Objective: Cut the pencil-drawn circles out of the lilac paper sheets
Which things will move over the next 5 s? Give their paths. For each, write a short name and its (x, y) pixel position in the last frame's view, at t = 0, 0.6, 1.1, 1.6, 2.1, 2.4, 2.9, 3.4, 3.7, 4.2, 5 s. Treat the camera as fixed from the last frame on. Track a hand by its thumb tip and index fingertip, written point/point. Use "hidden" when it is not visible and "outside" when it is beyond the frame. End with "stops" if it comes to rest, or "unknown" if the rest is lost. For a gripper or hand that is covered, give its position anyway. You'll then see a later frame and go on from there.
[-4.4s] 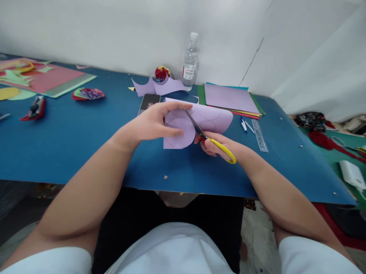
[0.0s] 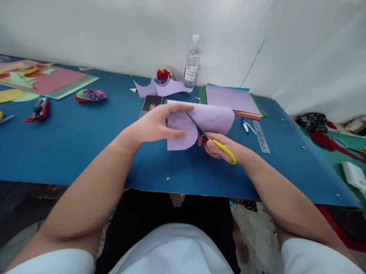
yellow-handled scissors: (210, 139) (210, 141) (211, 142) (211, 143) (211, 141) (210, 141) (210, 141) (210, 142) (211, 143) (215, 145) (216, 145)
left hand: (186, 135)/(194, 110) (183, 136)/(193, 114) (186, 138)/(195, 117) (187, 139)/(196, 117) (186, 139)/(197, 117) (188, 139)/(197, 116) (187, 139)/(197, 114) (185, 139)/(196, 111) (186, 141)/(197, 116) (185, 142)/(199, 121) (185, 142)/(198, 122)
right hand: (204, 141)/(201, 147) (204, 143)/(203, 150) (205, 145)/(200, 149) (205, 145)/(200, 149) (205, 145)/(200, 149) (203, 147)/(201, 150) (204, 145)/(202, 150) (203, 144)/(202, 150) (204, 146)/(204, 152) (208, 149)/(206, 155) (208, 149)/(207, 156)

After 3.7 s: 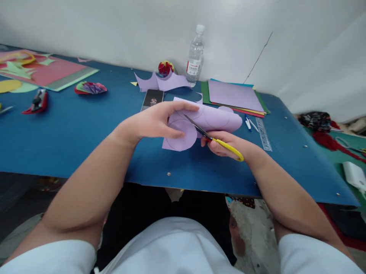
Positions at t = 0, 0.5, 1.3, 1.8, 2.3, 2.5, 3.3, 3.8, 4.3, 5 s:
left hand: (187, 136)/(199, 112) (186, 138)/(200, 116) (187, 138)/(200, 118) (185, 132)/(194, 118) (183, 133)/(194, 120) stops
right hand: (206, 142)/(204, 148) (209, 145)/(207, 151) (210, 145)/(208, 152) (207, 141)/(209, 148) (206, 148)/(208, 151) (206, 147)/(207, 150) (208, 146)/(206, 151) (205, 148)/(208, 153) (205, 147)/(209, 153) (202, 149)/(209, 152)

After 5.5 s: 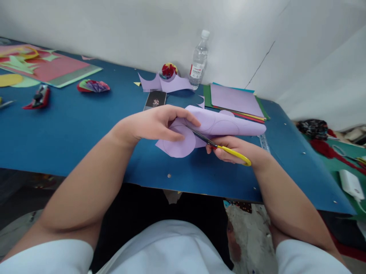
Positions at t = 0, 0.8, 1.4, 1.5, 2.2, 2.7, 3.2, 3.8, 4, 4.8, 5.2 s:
yellow-handled scissors: (218, 146) (218, 146) (217, 137) (217, 139) (219, 145) (218, 145) (218, 146) (218, 147) (219, 149) (221, 101) (213, 98)
lilac paper sheet with scalloped cut edges: (206, 126) (207, 127) (197, 126) (196, 127) (195, 131) (195, 132) (194, 133) (194, 134) (194, 136) hidden hidden
lilac paper sheet with pencil circles: hidden hidden hidden hidden hidden hidden hidden hidden hidden (157, 69) (170, 50)
left hand: (183, 139)/(198, 127) (183, 141)/(198, 130) (187, 120)/(189, 111) (187, 120)/(190, 113) (181, 132)/(192, 126) (181, 132)/(193, 126) (181, 133)/(193, 127) (181, 134)/(194, 130) (181, 135)/(195, 132) outside outside
right hand: (206, 151)/(211, 156) (206, 152)/(212, 157) (208, 141)/(210, 147) (209, 142)/(208, 147) (212, 150)/(204, 153) (211, 151)/(205, 154) (209, 154)/(207, 156) (210, 157)/(211, 157) (211, 161)/(212, 157) (211, 104)/(191, 113) (197, 97)/(191, 106)

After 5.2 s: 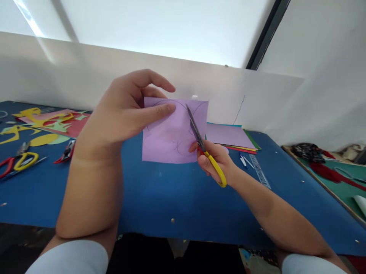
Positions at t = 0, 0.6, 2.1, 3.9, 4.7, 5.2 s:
lilac paper sheet with pencil circles: (175, 132) (190, 129) (180, 138) hidden (182, 141) (182, 139)
left hand: (175, 108)/(174, 95) (180, 114)/(178, 110) (176, 115)/(181, 113) unknown

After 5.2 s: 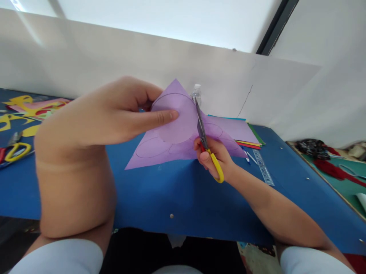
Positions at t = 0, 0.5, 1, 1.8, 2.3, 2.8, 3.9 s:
right hand: (198, 156)/(195, 152) (197, 157)/(194, 152) (198, 156)/(188, 146) (197, 158)/(191, 151) stops

